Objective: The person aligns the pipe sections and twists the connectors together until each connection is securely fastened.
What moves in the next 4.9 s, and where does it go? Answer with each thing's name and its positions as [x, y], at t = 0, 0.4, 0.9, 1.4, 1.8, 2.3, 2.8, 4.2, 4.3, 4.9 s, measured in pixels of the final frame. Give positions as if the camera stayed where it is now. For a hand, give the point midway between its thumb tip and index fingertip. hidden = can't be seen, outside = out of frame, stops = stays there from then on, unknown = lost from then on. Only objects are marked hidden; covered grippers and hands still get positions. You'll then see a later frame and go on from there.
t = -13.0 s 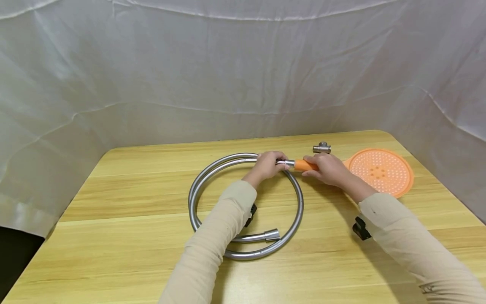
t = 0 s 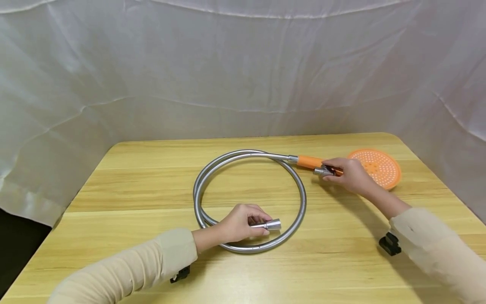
chrome valve connector: [324, 171] [318, 178] [312, 190] [310, 197] [308, 202] [304, 210] [297, 218] [293, 220] stops
right hand: [325, 170] [318, 177] [313, 189] [311, 195] [309, 201] [305, 209] [298, 216] [291, 219] stops

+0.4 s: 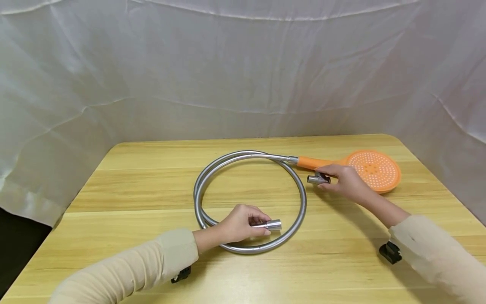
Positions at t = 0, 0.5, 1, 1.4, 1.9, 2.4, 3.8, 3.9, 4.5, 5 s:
chrome valve connector: [318, 179] [313, 191] [310, 197] [308, 203] [304, 210] [297, 218] stops
right hand: [319, 178] [313, 190] [311, 196] [309, 202] [305, 210] [298, 216] [291, 220] stops

